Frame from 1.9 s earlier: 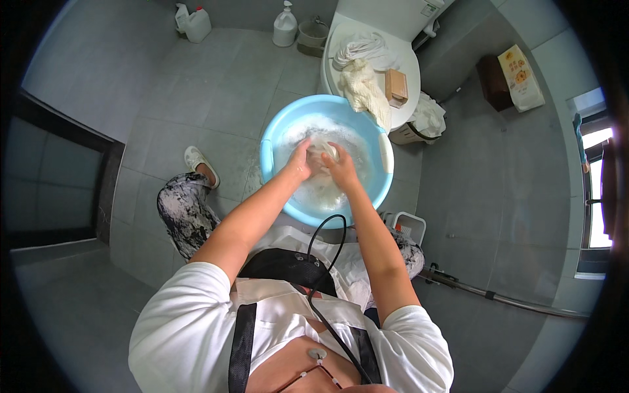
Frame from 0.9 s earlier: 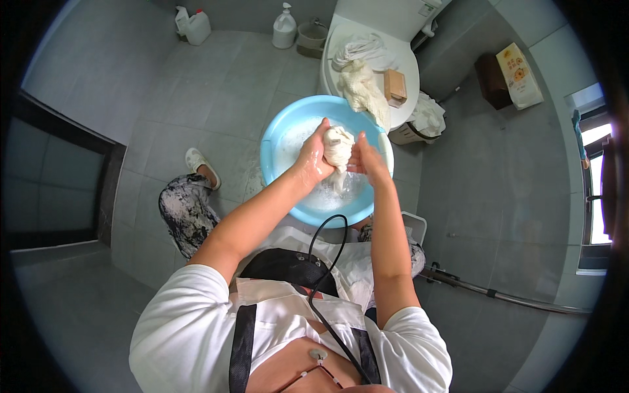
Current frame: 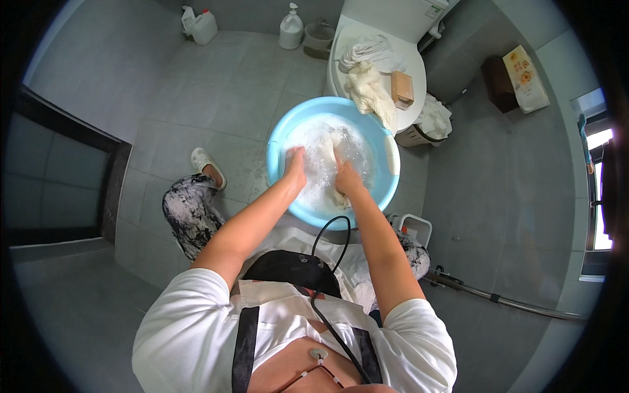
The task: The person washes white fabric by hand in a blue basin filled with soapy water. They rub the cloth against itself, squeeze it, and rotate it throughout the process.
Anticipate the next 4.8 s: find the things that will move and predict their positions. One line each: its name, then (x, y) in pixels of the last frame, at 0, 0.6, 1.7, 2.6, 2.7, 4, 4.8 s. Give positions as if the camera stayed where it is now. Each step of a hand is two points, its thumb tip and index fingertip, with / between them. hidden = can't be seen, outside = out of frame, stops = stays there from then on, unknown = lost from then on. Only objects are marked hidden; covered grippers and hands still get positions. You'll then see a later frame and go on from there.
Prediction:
wet off-white cloth: (331, 167) (331, 157) (338, 152) (325, 168) (324, 170) (327, 164) (327, 147)
left hand: (303, 147)/(302, 146) (304, 134)/(309, 136) (332, 133)/(339, 139) (307, 174)/(311, 164) (307, 174)/(309, 164) (310, 167)/(308, 161) (325, 134)/(336, 135)
right hand: (340, 178)/(337, 159) (347, 147)/(338, 131) (343, 146)/(344, 144) (337, 185)/(336, 181) (337, 183)/(336, 180) (343, 178)/(343, 177) (321, 163)/(326, 153)

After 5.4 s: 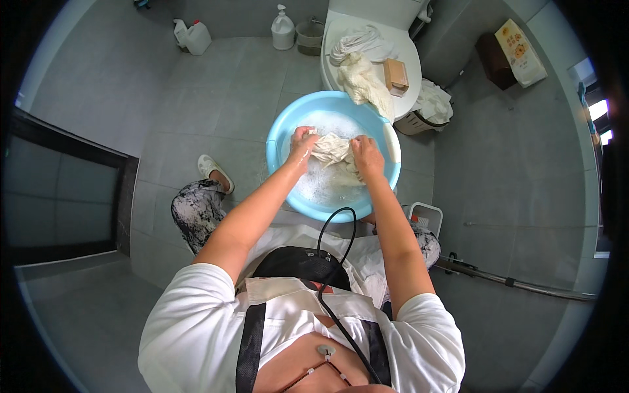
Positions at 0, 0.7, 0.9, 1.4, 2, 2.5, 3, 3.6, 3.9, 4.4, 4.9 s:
wet off-white cloth: (333, 151) (337, 170) (335, 155) (333, 151) (335, 152) (331, 158) (326, 150) (336, 145) (336, 148) (327, 150) (338, 133)
left hand: (319, 141)/(314, 130) (310, 142)/(315, 145) (307, 131)/(323, 134) (326, 115)/(331, 123) (308, 117)/(312, 126) (314, 163)/(322, 147) (306, 143)/(309, 140) (294, 126)/(301, 119) (308, 149)/(311, 136) (308, 148)/(304, 137) (309, 124)/(329, 131)
right hand: (353, 144)/(356, 140) (340, 162)/(340, 150) (340, 145)/(338, 128) (330, 146)/(337, 144) (359, 128)/(358, 137) (342, 170)/(346, 163) (364, 159)/(365, 157) (377, 128)/(376, 125) (342, 154)/(337, 134) (345, 164)/(345, 159) (369, 137)/(363, 123)

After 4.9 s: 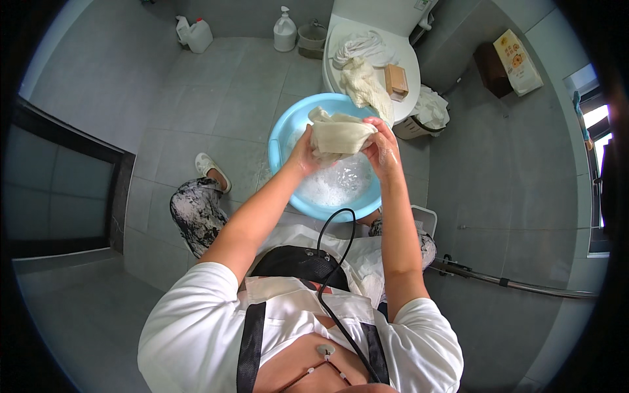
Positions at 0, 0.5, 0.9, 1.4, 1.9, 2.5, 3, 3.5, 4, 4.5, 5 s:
wet off-white cloth: (339, 135) (336, 142) (333, 143) (337, 153) (330, 167) (335, 149) (341, 140) (337, 142) (342, 148) (325, 154) (328, 163)
left hand: (311, 125)/(330, 133) (329, 126)/(338, 127) (327, 130)/(332, 133) (318, 133)/(314, 137) (309, 172)/(323, 160) (323, 135)/(335, 142) (315, 121)/(334, 127) (332, 126)/(338, 128) (328, 140)/(327, 139) (309, 169)/(315, 163) (310, 153)/(314, 150)
right hand: (370, 140)/(365, 125) (336, 156)/(344, 137) (335, 144)/(340, 137) (356, 149)/(358, 138) (347, 187)/(340, 179) (350, 136)/(347, 133) (350, 143)/(375, 130) (333, 142)/(342, 134) (361, 140)/(365, 138) (345, 184)/(339, 168) (338, 180)/(344, 168)

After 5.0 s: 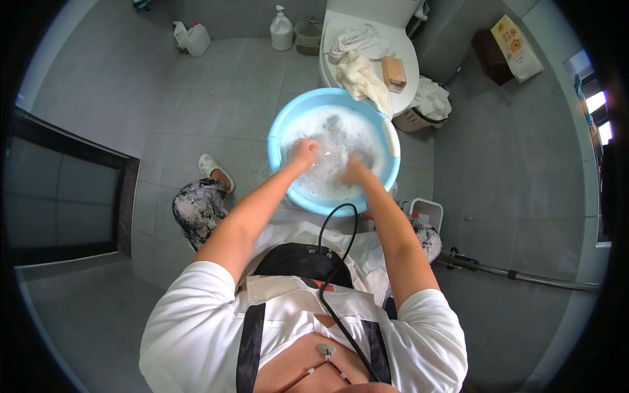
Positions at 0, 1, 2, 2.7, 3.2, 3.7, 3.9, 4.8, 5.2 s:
wet off-white cloth: (330, 158) (325, 152) (329, 153) (334, 137) (341, 148) (331, 148) (330, 156) (338, 136) (338, 127)
left hand: (311, 149)/(316, 146) (307, 145)/(304, 142) (314, 125)/(327, 130) (334, 120)/(333, 125) (322, 127)/(326, 134) (310, 164)/(321, 153) (309, 170)/(311, 165) (318, 114)/(337, 117) (343, 108)/(350, 118)
right hand: (341, 176)/(347, 163) (346, 154)/(338, 145) (347, 165)/(333, 147) (341, 134)/(342, 132) (360, 134)/(363, 131) (345, 171)/(346, 160) (348, 177)/(348, 173) (350, 150)/(351, 129) (330, 149)/(333, 140)

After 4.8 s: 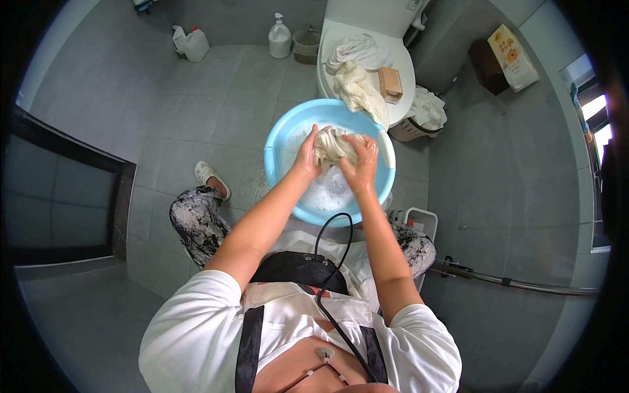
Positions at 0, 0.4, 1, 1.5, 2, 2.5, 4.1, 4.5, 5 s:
wet off-white cloth: (333, 146) (334, 138) (342, 136) (348, 158) (342, 157) (328, 162) (321, 168) (331, 165) (334, 166)
left hand: (314, 124)/(332, 127) (338, 119)/(345, 128) (336, 125)/(337, 136) (336, 158)/(328, 149) (321, 139)/(310, 132) (312, 159)/(308, 154) (313, 139)/(321, 145) (309, 138)/(314, 142) (312, 165)/(318, 157)
right hand: (345, 160)/(346, 139) (325, 160)/(328, 151) (358, 121)/(352, 123) (377, 137)/(358, 139) (349, 170)/(358, 149) (340, 167)/(343, 156) (323, 154)/(325, 156) (350, 146)/(350, 151) (351, 170)/(357, 166)

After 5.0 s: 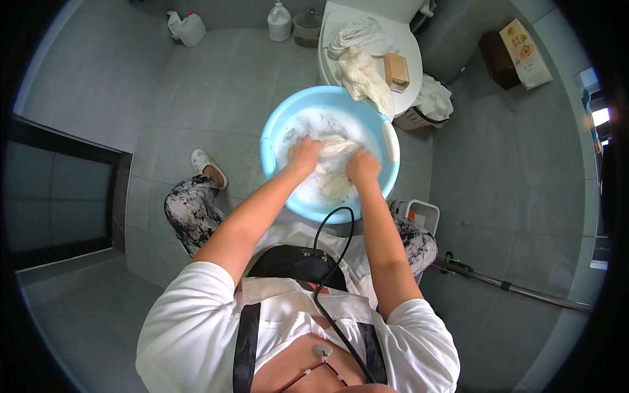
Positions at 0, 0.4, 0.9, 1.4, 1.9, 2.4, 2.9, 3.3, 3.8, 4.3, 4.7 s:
wet off-white cloth: (335, 155) (336, 153) (333, 136) (319, 150) (331, 153) (321, 153) (340, 145) (328, 141) (324, 161) (320, 149) (322, 147)
left hand: (312, 155)/(318, 146) (306, 131)/(306, 131) (306, 101)/(308, 101) (309, 142)/(303, 127) (311, 130)/(324, 136) (313, 122)/(330, 128) (299, 110)/(307, 125) (308, 127)/(298, 120) (302, 138)/(303, 138) (318, 122)/(327, 128) (316, 128)/(327, 134)
right hand: (353, 161)/(359, 156) (364, 148)/(364, 147) (370, 140)/(368, 135) (333, 169)/(331, 151) (332, 151)/(335, 134) (323, 152)/(326, 148) (377, 140)/(369, 139) (349, 150)/(349, 136) (337, 162)/(343, 158) (312, 165)/(320, 153) (329, 140)/(333, 148)

